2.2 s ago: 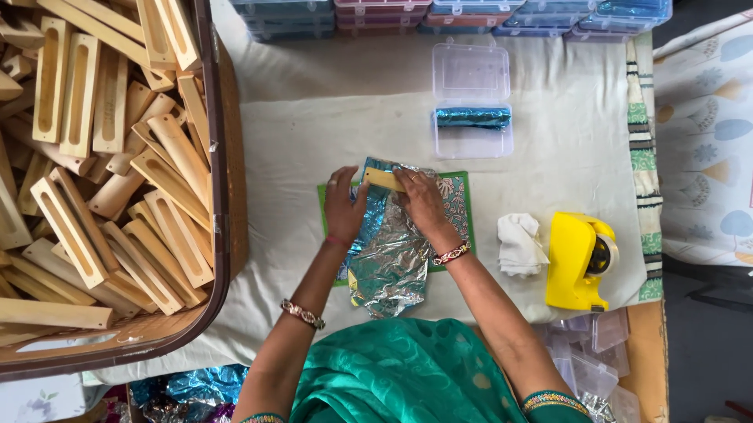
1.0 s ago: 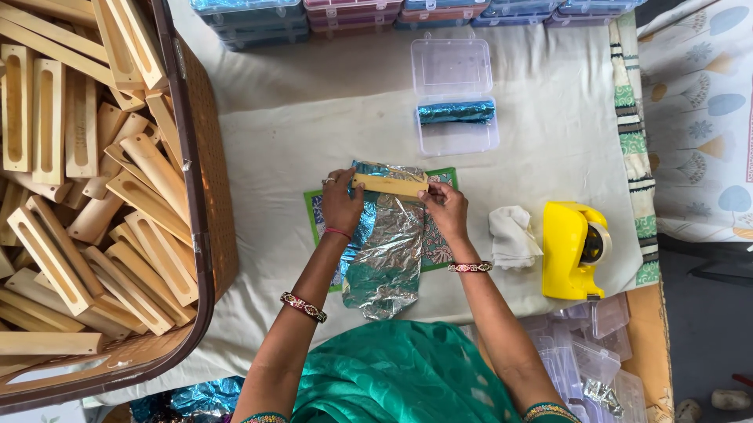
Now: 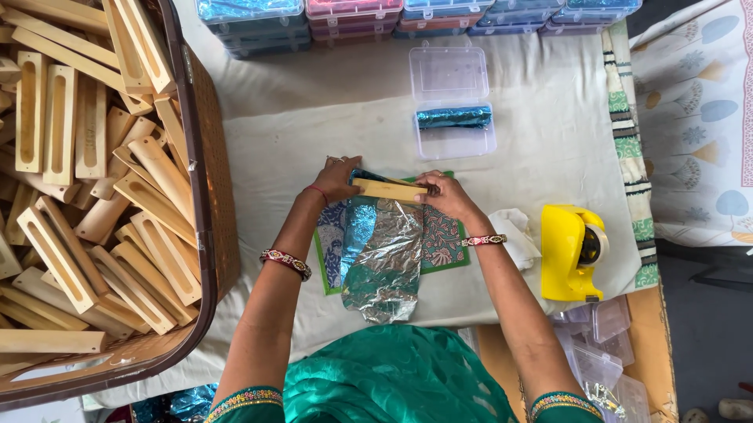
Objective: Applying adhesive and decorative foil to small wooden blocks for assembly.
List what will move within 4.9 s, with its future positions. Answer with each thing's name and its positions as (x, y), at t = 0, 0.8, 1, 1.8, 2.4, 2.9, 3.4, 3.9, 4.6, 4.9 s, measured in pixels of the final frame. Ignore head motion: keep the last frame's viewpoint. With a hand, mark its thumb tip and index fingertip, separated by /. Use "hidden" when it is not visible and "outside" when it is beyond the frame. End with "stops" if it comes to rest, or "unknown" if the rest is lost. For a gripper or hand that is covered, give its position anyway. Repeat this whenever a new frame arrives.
wooden block with end hole: (389, 190) (391, 212) (392, 213) hidden hidden hidden hidden hidden hidden hidden
blue and silver foil wrapper: (384, 244) (383, 254) stops
left hand: (361, 192)/(359, 156) (353, 210)/(360, 200) (355, 212)/(362, 202) (352, 217)/(358, 207) (336, 237)/(329, 235) (350, 226)/(354, 203) (363, 234)/(364, 196) (350, 222)/(359, 206) (350, 226)/(342, 196) (345, 227)/(339, 191)
right hand: (413, 198)/(415, 186) (411, 223)/(416, 212) (415, 200)/(416, 191) (410, 220)/(408, 202) (410, 225)/(407, 214) (410, 227)/(407, 217) (410, 227)/(407, 218) (409, 230)/(405, 212) (399, 229)/(398, 211) (400, 236)/(399, 214)

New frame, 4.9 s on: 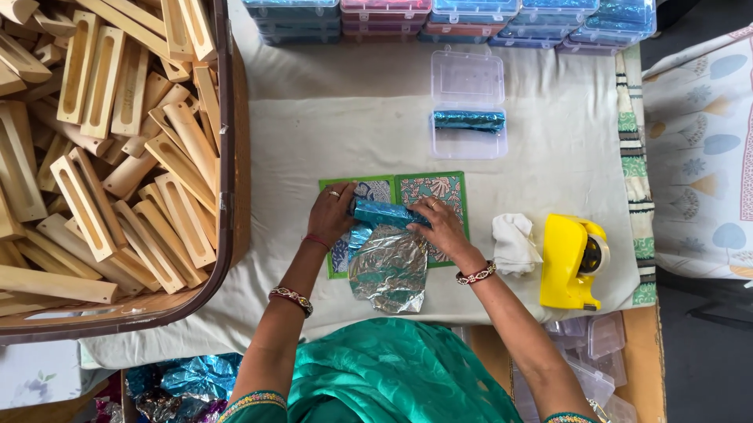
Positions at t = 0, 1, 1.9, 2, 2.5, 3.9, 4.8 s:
blue and silver foil wrapper: (389, 249) (390, 245) (391, 239) (391, 237) (389, 238) (382, 226) (390, 225)
left hand: (355, 218)/(353, 182) (365, 226)/(362, 210) (358, 219)/(353, 198) (363, 225)/(359, 205) (359, 230)/(357, 202) (358, 216)/(349, 202) (370, 233)/(354, 209)

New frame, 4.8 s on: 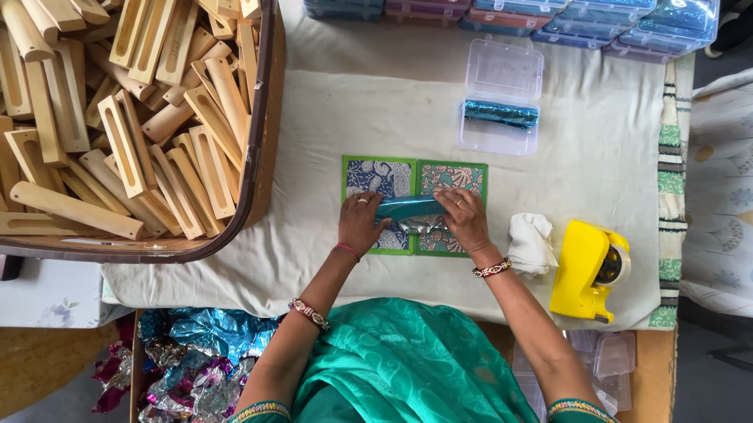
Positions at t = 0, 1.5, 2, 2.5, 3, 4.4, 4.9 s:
blue and silver foil wrapper: (412, 211) (405, 230) (408, 230) (421, 232) (403, 234) (490, 131) (494, 131)
left hand: (391, 217)/(379, 191) (380, 238)/(378, 216) (346, 229)/(357, 201) (388, 238)/(395, 217) (388, 242)/(393, 224) (357, 203)/(357, 193) (436, 177)/(434, 148)
right hand: (444, 215)/(436, 194) (432, 245)/(438, 233) (429, 246)/(431, 223) (445, 246)/(447, 222) (411, 249)/(406, 222) (496, 146)/(492, 120) (495, 144)/(490, 120)

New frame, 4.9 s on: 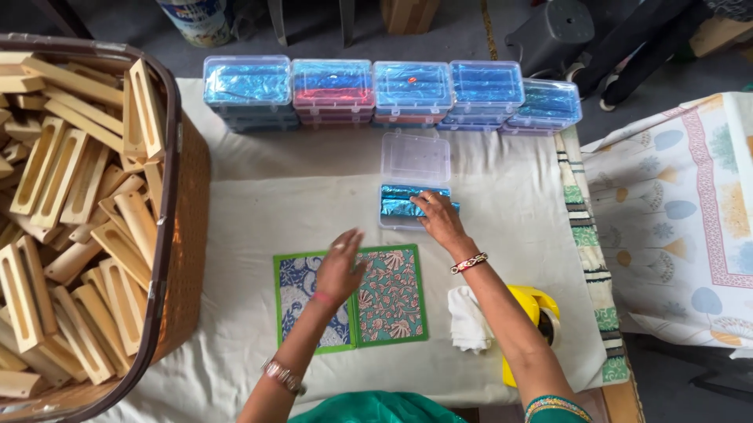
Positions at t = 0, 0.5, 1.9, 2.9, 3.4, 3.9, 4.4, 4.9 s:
left hand: (365, 261)/(360, 233) (395, 239)/(389, 206) (383, 237)/(390, 208) (393, 224)/(391, 197) (382, 231)/(380, 202) (390, 235)/(389, 207) (380, 239)/(380, 210) (261, 358)/(255, 342)
right hand: (420, 219)/(412, 199) (465, 217)/(470, 210) (444, 203)/(449, 202) (441, 210)/(446, 207) (437, 219)/(440, 206) (440, 218)/(444, 203) (444, 220)/(453, 204) (412, 224)/(408, 221)

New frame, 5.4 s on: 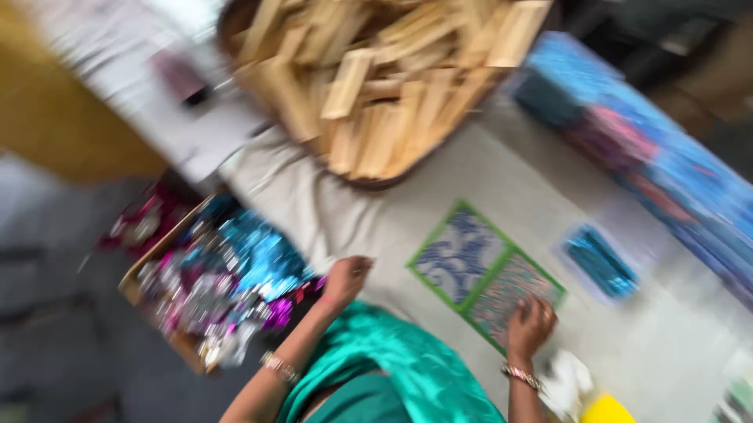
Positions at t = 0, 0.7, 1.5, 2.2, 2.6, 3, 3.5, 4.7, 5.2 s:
slotted wooden block: hidden hidden hidden hidden hidden hidden hidden (438, 311) (458, 266)
left hand: (370, 263)/(370, 263) (229, 257)/(246, 268) (339, 123)/(327, 103) (404, 140)/(390, 128) (391, 89)/(387, 95) (419, 165)/(411, 144) (400, 150)/(403, 131) (428, 279)/(432, 280) (437, 277)/(436, 270)
right hand: (520, 302)/(529, 295) (512, 317)/(521, 310) (502, 321)/(511, 312) (502, 324)/(512, 314) (501, 326)/(512, 316) (502, 323)/(512, 314) (503, 325)/(513, 316) (500, 308)/(514, 298) (529, 378)/(561, 373)

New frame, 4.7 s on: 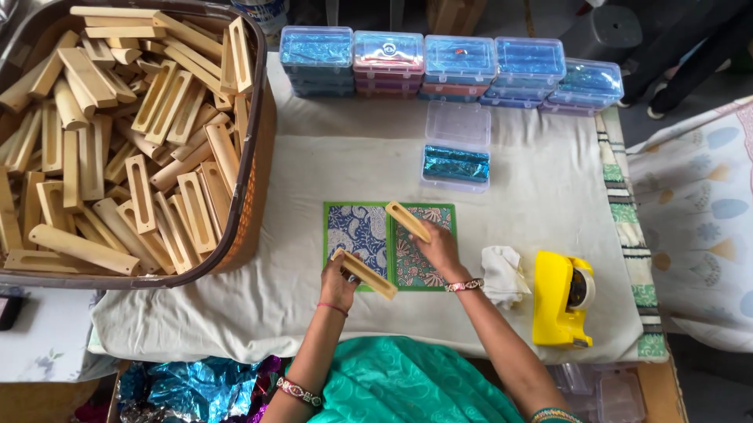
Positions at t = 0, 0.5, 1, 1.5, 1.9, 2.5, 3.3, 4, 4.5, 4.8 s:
slotted wooden block: (366, 274) (361, 225) (359, 228) (362, 228) (363, 228) (368, 230) (378, 230) (372, 229) (371, 230) (364, 232)
white wiping cloth: (504, 275) (497, 263) (448, 243) (357, 246) (351, 251) (354, 254) (372, 230) (360, 241) (356, 244) (380, 203)
left hand: (340, 254)/(346, 252) (348, 246)/(347, 241) (351, 259)/(337, 243) (350, 263)/(343, 250) (349, 262)/(342, 250) (350, 262)/(343, 248) (359, 254)/(361, 249) (342, 247)/(354, 254) stops
right hand: (410, 237)/(417, 222) (467, 276)/(488, 255) (454, 255)/(454, 237) (375, 244)/(355, 236) (373, 251)/(360, 236) (371, 258)/(356, 243) (378, 246)/(374, 224) (372, 258)/(363, 233) (373, 259)/(358, 236) (389, 221)/(381, 199)

